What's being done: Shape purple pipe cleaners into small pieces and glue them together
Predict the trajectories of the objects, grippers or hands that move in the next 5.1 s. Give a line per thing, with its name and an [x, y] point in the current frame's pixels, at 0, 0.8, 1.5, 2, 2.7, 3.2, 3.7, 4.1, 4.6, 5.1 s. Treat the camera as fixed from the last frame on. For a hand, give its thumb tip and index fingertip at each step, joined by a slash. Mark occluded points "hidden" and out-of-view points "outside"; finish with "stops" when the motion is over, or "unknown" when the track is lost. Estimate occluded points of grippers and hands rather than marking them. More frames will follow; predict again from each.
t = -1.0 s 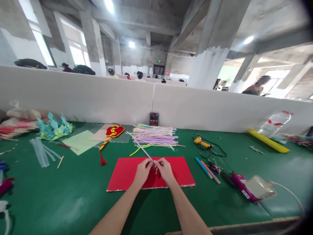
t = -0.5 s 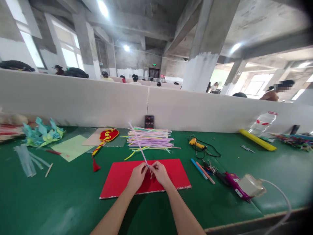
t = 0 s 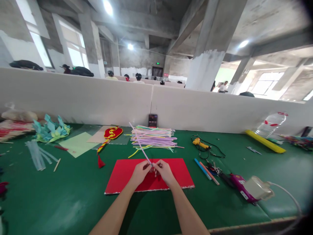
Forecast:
purple pipe cleaner with coiled end: [144, 152] [146, 153] [145, 155] [154, 154] [147, 154] [144, 154] [139, 156] [138, 157] [138, 157] [140, 153]
left hand: [152, 164]/[152, 169] [151, 165]/[151, 170] [151, 167]/[151, 173] [152, 170]/[151, 177] [152, 166]/[152, 172] [153, 168]/[152, 168] [153, 167]/[153, 168] [152, 165]/[152, 167] [152, 167]/[152, 170] [152, 167]/[153, 171]
right hand: [154, 163]/[156, 167] [152, 166]/[154, 171] [153, 167]/[154, 172] [152, 169]/[154, 174] [154, 166]/[154, 170] [155, 167]/[154, 171] stops

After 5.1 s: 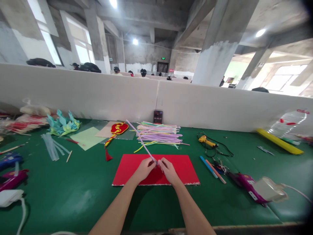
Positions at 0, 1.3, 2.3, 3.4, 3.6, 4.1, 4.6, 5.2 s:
purple pipe cleaner with coiled end: [146, 148] [146, 149] [147, 148] [151, 149] [145, 150] [136, 154] [132, 159] [132, 169]
left hand: [157, 162]/[158, 165] [158, 162]/[158, 163] [158, 161]/[158, 163] [155, 161]/[158, 157] [155, 163]/[159, 162] [156, 163]/[159, 163] [156, 163]/[158, 163] [161, 155]/[163, 153]
right hand: [160, 161]/[161, 168] [161, 160]/[162, 167] [160, 160]/[160, 166] [160, 161]/[160, 165] [160, 162]/[160, 167] [159, 162]/[159, 167] [160, 162]/[160, 166] [164, 154]/[163, 157]

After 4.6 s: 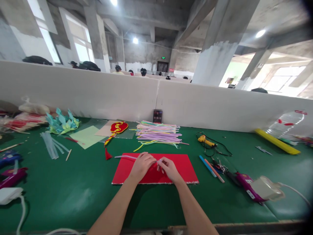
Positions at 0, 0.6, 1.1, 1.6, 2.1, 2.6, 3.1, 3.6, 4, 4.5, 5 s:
purple pipe cleaner with coiled end: [132, 158] [132, 167] [141, 191] [151, 173] [148, 173] [172, 164] [169, 146] [159, 131] stops
left hand: [155, 162]/[158, 162] [160, 154]/[163, 153] [163, 157]/[164, 150] [159, 153]/[160, 156] [156, 155]/[157, 158] [162, 141]/[160, 141] [156, 129]/[155, 130] [156, 131]/[156, 128] [156, 132]/[157, 130] stops
right hand: [160, 161]/[159, 165] [164, 154]/[162, 156] [168, 153]/[166, 153] [164, 155]/[162, 160] [162, 156]/[160, 158] [163, 142]/[162, 144] [158, 135]/[157, 132] [159, 131]/[157, 134] [159, 132]/[158, 131] stops

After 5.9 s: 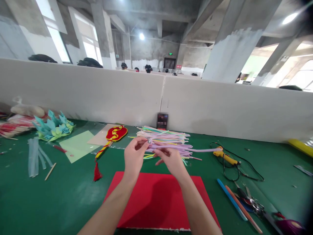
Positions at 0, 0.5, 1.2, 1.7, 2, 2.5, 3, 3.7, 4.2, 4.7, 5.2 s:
purple pipe cleaner with coiled end: [180, 148] [180, 141] [181, 144] [182, 142] [180, 142] [184, 141] [186, 141] [192, 185] [192, 191] [190, 190] [188, 170]
left hand: [149, 142]/[147, 140] [160, 150]/[159, 149] [160, 151]/[162, 154] [162, 153]/[162, 159] [160, 153]/[162, 159] [161, 153]/[162, 159] [163, 157]/[164, 163] [164, 193]/[165, 198] [168, 205]/[168, 212] [165, 197]/[166, 205] [160, 178]/[164, 183]
right hand: [156, 151]/[153, 147] [163, 150]/[162, 149] [166, 149]/[166, 151] [165, 150]/[165, 152] [164, 151]/[165, 152] [164, 150]/[165, 151] [165, 153]/[167, 155] [173, 190]/[171, 189] [174, 205]/[173, 205] [170, 193]/[169, 195] [166, 176]/[167, 180]

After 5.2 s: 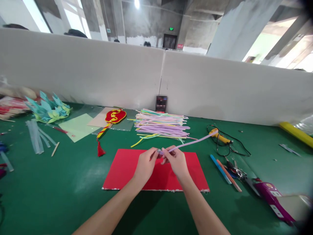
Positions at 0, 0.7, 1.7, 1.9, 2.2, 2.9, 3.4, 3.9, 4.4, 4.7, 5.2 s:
purple pipe cleaner with coiled end: [184, 145] [177, 147] [174, 145] [176, 145] [175, 146] [177, 145] [176, 145] [175, 147] [171, 154] [170, 151] [168, 151]
left hand: [158, 152]/[162, 157] [159, 155]/[161, 160] [161, 160]/[162, 166] [160, 160]/[161, 166] [159, 161]/[162, 166] [158, 157]/[160, 161] [158, 158]/[161, 159] [157, 158]/[157, 159] [153, 157]/[154, 160] [153, 156]/[154, 159] [153, 161]/[155, 160]
right hand: [164, 150]/[165, 154] [163, 152]/[162, 156] [164, 158]/[164, 160] [164, 158]/[163, 160] [164, 159]/[163, 160] [164, 156]/[164, 157] [162, 157]/[163, 157] [162, 156]/[162, 156] [174, 154]/[175, 165] [200, 137]/[198, 137] [214, 139]/[217, 137]

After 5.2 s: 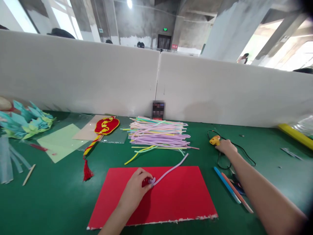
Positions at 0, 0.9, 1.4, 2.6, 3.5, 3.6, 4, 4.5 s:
purple pipe cleaner with coiled end: [168, 172] [179, 180] stops
yellow corded glue gun: [217, 142] [188, 185] [164, 201] [161, 206] [159, 203] [159, 203] [159, 202] [159, 199]
left hand: [151, 184]/[154, 181] [217, 203]/[197, 176] [178, 194]/[176, 187] [170, 209]/[173, 210] [169, 207]/[170, 206] [169, 207]/[169, 207] [169, 208]/[170, 206] [168, 204]/[170, 206]
right hand: [217, 147]/[219, 144] [191, 189]/[186, 174] [217, 174]/[210, 168] [274, 184]/[274, 185] [289, 202]/[301, 205] [289, 202]/[303, 206] [298, 208]/[305, 209] [295, 207]/[298, 204]

